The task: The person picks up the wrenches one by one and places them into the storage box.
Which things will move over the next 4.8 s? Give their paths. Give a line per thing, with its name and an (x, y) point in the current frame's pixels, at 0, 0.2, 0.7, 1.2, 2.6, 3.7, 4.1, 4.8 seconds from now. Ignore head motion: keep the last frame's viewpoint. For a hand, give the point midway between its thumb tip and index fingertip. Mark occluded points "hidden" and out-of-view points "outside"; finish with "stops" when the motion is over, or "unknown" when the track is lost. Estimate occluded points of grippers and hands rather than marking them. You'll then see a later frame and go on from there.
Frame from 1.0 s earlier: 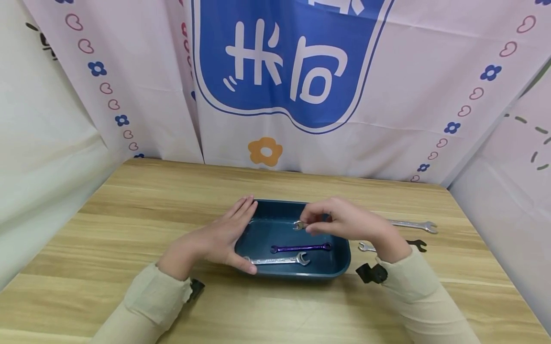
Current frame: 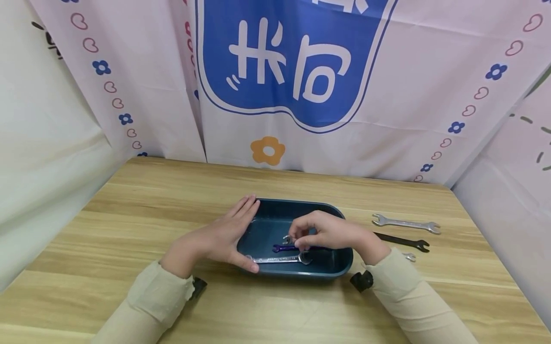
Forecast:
medium silver open-end wrench: (307, 239) (307, 240) (307, 240) (302, 245) stops
right hand: (286, 244) (286, 245) (287, 246) (283, 247) (289, 248) (326, 243) (352, 237) (368, 235)

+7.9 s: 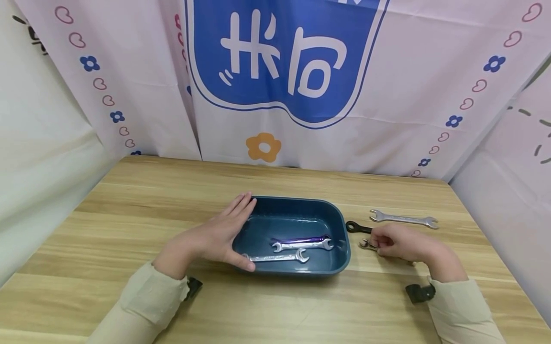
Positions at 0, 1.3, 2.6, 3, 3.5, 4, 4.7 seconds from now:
small silver open-end wrench: (383, 248) (375, 229) (314, 225) (310, 227) (308, 228) (306, 231) (305, 233)
right hand: (367, 249) (358, 232) (298, 228) (292, 228) (291, 230) (289, 233) (290, 234)

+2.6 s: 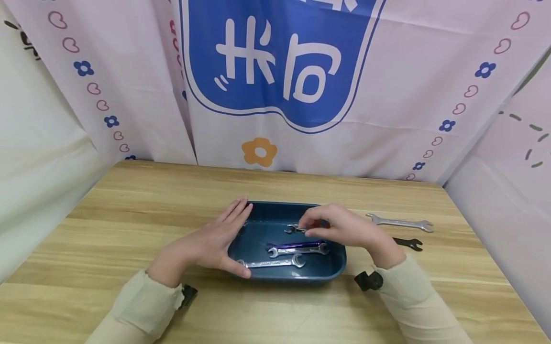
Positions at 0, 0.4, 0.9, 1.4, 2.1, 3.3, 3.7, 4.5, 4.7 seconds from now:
small silver open-end wrench: (310, 229) (306, 231) (305, 233) (302, 235) stops
right hand: (294, 233) (289, 233) (287, 234) (286, 238) (286, 238) (292, 239) (296, 238) (330, 223) (337, 219)

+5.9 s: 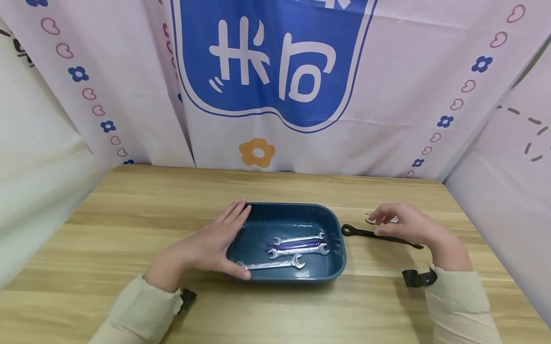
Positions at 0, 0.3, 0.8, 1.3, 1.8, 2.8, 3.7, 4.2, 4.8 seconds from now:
black combination wrench: (382, 237) (382, 237) (382, 236) (383, 239) (385, 243) (384, 237) (385, 226) (379, 223) (357, 226)
right hand: (363, 226) (366, 230) (369, 236) (371, 241) (376, 243) (375, 238) (379, 229) (373, 226) (351, 230)

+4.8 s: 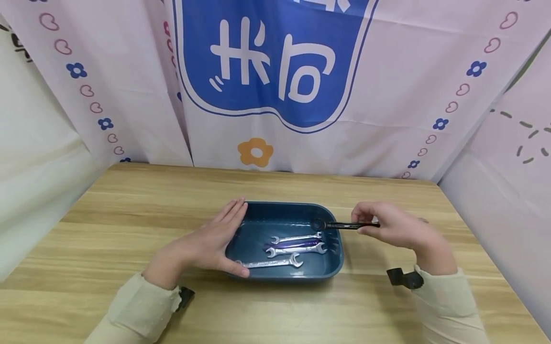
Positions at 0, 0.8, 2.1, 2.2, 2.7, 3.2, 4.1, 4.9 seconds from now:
black combination wrench: (355, 226) (320, 225) (288, 243) (288, 244) (287, 248) stops
right hand: (348, 229) (313, 228) (281, 245) (280, 246) (279, 248) (278, 248) (285, 246) (305, 231)

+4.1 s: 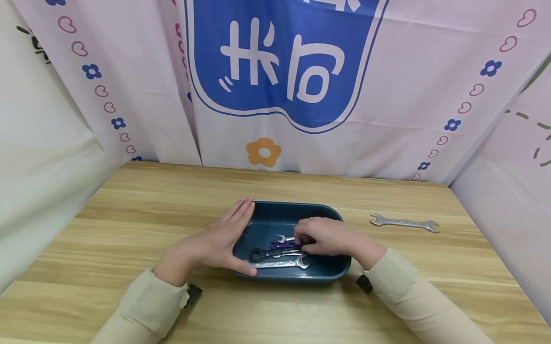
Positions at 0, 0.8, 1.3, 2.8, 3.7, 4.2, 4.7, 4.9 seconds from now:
large silver open-end wrench: (405, 223) (405, 223) (405, 223) (405, 223) (403, 220) (406, 230) (406, 232) (406, 235)
right hand: (292, 246) (312, 231) (321, 226) (374, 209) (383, 220) (386, 231) (388, 237) (390, 239)

